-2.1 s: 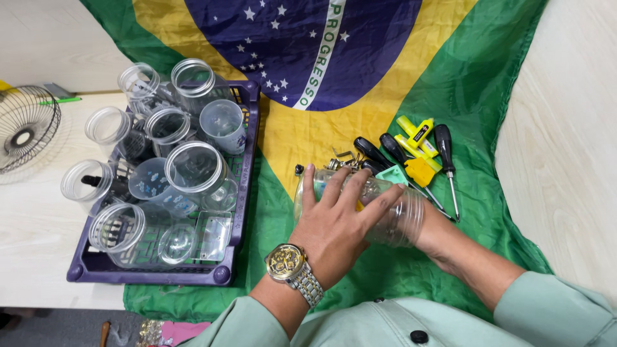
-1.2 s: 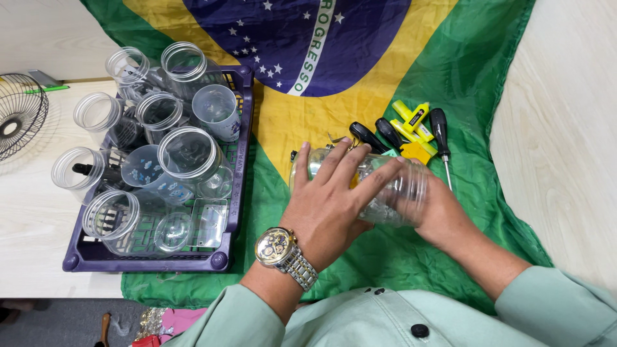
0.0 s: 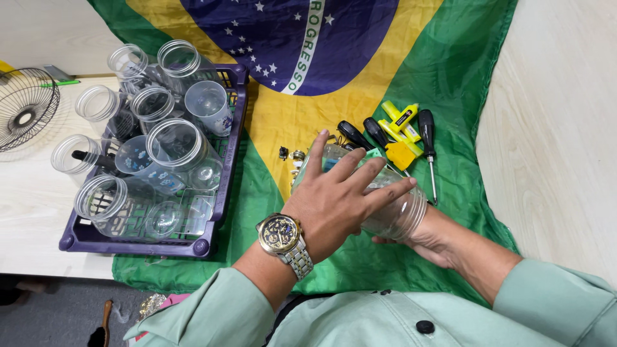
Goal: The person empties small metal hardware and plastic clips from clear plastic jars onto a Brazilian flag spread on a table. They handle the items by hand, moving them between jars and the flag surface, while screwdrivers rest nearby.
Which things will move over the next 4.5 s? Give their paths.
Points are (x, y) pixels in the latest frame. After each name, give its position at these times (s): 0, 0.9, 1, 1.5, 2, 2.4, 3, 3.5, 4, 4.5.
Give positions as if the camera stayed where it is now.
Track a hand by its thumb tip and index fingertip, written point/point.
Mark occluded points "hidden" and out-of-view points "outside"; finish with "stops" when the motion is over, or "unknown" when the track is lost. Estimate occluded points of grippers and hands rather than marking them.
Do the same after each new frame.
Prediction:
large clear plastic jar: (364, 193) (296, 186) (303, 189) (313, 185) (322, 184) (316, 190) (321, 171) (310, 168) (284, 168) (292, 174)
yellow plastic corner clip: hidden (387, 159) (387, 156) (348, 128) stops
mint green plastic corner clip: hidden hidden hidden hidden hidden hidden hidden (296, 150) (345, 146) (334, 139)
blue plastic corner clip: (331, 164) hidden hidden hidden (292, 158) hidden hidden hidden (264, 184) (272, 189)
small orange plastic clip: hidden (283, 203) (289, 207) (291, 196) hidden hidden hidden hidden (276, 177) (282, 183)
left hand: (357, 219)/(416, 180) (308, 222)/(290, 148) (313, 228)/(296, 152) (311, 225)/(303, 143) (317, 196)/(352, 169) (317, 221)/(351, 183) (316, 207)/(344, 151) (308, 199)/(316, 132) (291, 204)/(283, 136) (298, 212)/(290, 140)
right hand: (360, 209)/(352, 192) (406, 171)/(397, 179) (402, 162)/(396, 171) (365, 188)/(355, 190) (329, 186)/(324, 177) (323, 204)/(315, 197) (332, 185)/(330, 170) (353, 171)/(342, 162) (391, 162)/(379, 171) (380, 167)/(373, 168)

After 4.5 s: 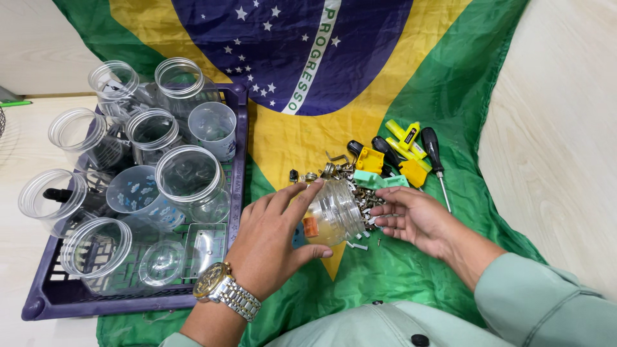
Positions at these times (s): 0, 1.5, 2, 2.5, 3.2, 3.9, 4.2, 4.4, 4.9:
large clear plastic jar: (320, 216) (344, 193) (332, 202) (314, 186) (349, 194) (339, 188) (323, 186) (328, 190) (335, 193)
blue plastic corner clip: (299, 234) (309, 173) (313, 204) (297, 198) (328, 182) (356, 206) (392, 174) stops
small orange plastic clip: (310, 227) (339, 199) (349, 214) (356, 209) (368, 201) (367, 199) (366, 198) (369, 199) (371, 196)
bunch of small metal hardware: hidden (334, 203) (340, 194) (332, 189) (355, 209) (333, 196) (333, 196) (338, 200) (336, 195)
left hand: (330, 257)/(317, 178) (322, 180)/(292, 145) (297, 183)/(296, 183) (268, 174)/(290, 185) (344, 199)/(301, 141) (332, 186)/(289, 142) (313, 182)/(269, 145) (322, 188)/(277, 149) (327, 207)/(280, 157)
right hand: (388, 195)/(378, 195) (348, 214)/(339, 186) (357, 221)/(355, 211) (395, 188)/(386, 191) (370, 199)/(348, 207) (379, 199)/(364, 203) (411, 181)/(401, 189) (401, 192)/(391, 196) (383, 187)/(371, 192)

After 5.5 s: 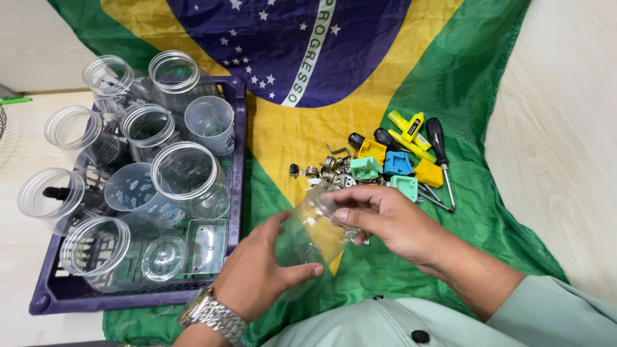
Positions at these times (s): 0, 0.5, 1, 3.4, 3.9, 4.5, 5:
large clear plastic jar: (308, 241) (78, 283) (22, 283) (54, 268) stops
clear jar of black parts: (67, 201) (67, 201) (67, 201) (121, 104) (331, 192) (324, 230) (332, 236)
long black plastic bar: (60, 194) (60, 194) (60, 194) (84, 82) (317, 173) hidden hidden
left hand: (320, 270)/(281, 205) (144, 310)/(74, 286) (64, 286)/(18, 302) (110, 134)/(99, 127) (326, 218)/(326, 204) (338, 267)/(306, 176) (353, 264)/(335, 194)
right hand: (344, 210)/(326, 200) (358, 201)/(345, 199) (358, 212)/(346, 210) (363, 204)/(351, 201) (368, 184)/(335, 187) (348, 221)/(335, 197) (342, 249)/(332, 220)

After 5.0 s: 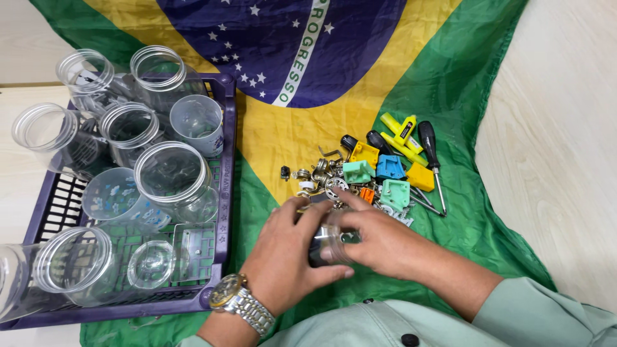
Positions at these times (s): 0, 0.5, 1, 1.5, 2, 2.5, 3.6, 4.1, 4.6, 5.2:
clear jar of black parts: (323, 241) (318, 227) (323, 224) (321, 220) (325, 229) (314, 241) (318, 241) (317, 232) (315, 216) (315, 214)
long black plastic bar: hidden (338, 215) (394, 198) (366, 177) (364, 185) stops
left hand: (345, 273)/(328, 200) (343, 260)/(317, 192) (344, 256)/(318, 192) (343, 251)/(314, 190) (353, 258)/(330, 193) (354, 275)/(344, 206) (361, 279)/(351, 209) (345, 266)/(330, 198) (333, 248)/(307, 188) (335, 244)/(309, 186)
right hand: (333, 255)/(323, 225) (334, 225)/(323, 213) (391, 185)/(387, 169) (396, 172)/(383, 161) (348, 224)/(333, 214) (345, 259)/(333, 251) (349, 266)/(332, 257) (340, 242)/(346, 254) (369, 196)/(360, 197) (384, 181)/(371, 162)

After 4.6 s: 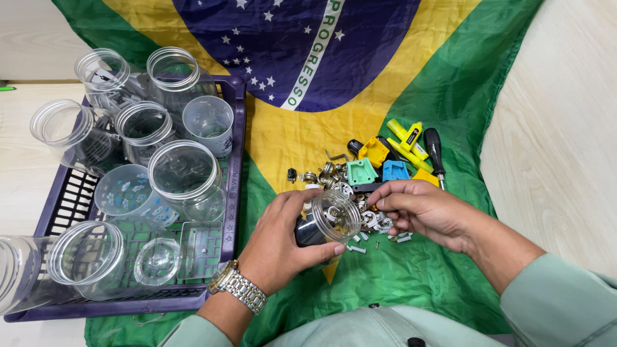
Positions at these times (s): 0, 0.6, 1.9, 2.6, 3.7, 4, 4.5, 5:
clear jar of black parts: (323, 220) (323, 217) (319, 221) (315, 228) (299, 227) (299, 223) (294, 227) (296, 244)
black plastic latch piece: hidden hidden hidden hidden (390, 183) (387, 181) (356, 201) (356, 201)
left hand: (340, 252)/(316, 192) (343, 248)/(318, 190) (352, 262)/(376, 209) (352, 266)/(368, 208) (327, 254)/(320, 196) (326, 250)/(315, 192) (326, 254)/(319, 193) (332, 278)/(331, 217)
right hand: (375, 202)/(366, 202) (391, 188)/(378, 169) (348, 254)/(332, 238) (352, 254)/(343, 241) (408, 192)/(395, 181) (403, 193)/(391, 177) (352, 233)/(331, 222) (343, 278)/(309, 251)

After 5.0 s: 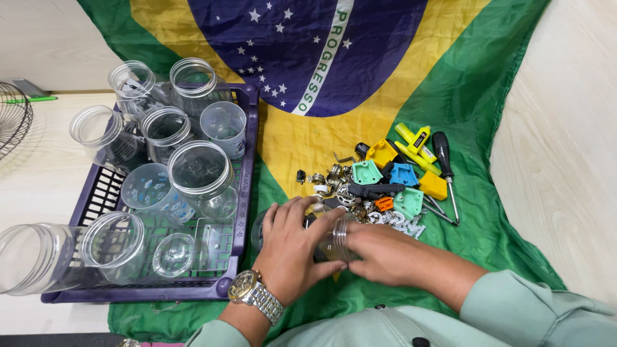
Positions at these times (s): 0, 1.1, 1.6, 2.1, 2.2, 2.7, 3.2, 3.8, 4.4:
clear jar of black parts: (307, 234) (318, 232) (312, 240) (317, 235) (318, 233) (323, 232) (321, 232) (324, 228) (309, 224)
dark gray plastic bar: hidden hidden hidden (391, 217) (424, 223) (410, 210) (411, 208) (375, 174) (375, 174)
left hand: (339, 267)/(339, 209) (341, 265)/(336, 206) (343, 276)/(344, 216) (341, 265)/(339, 208) (341, 263)/(338, 206) (342, 260)/(339, 204) (344, 262)/(341, 204) (343, 257)/(340, 201) (337, 254)/(335, 197)
right hand: (352, 268)/(319, 242) (350, 232)/(343, 231) (346, 257)/(340, 246) (412, 193)/(400, 204) (429, 194)/(416, 206) (413, 208)/(400, 196) (419, 217)/(401, 221) (396, 203)/(380, 206) (358, 250)/(322, 224)

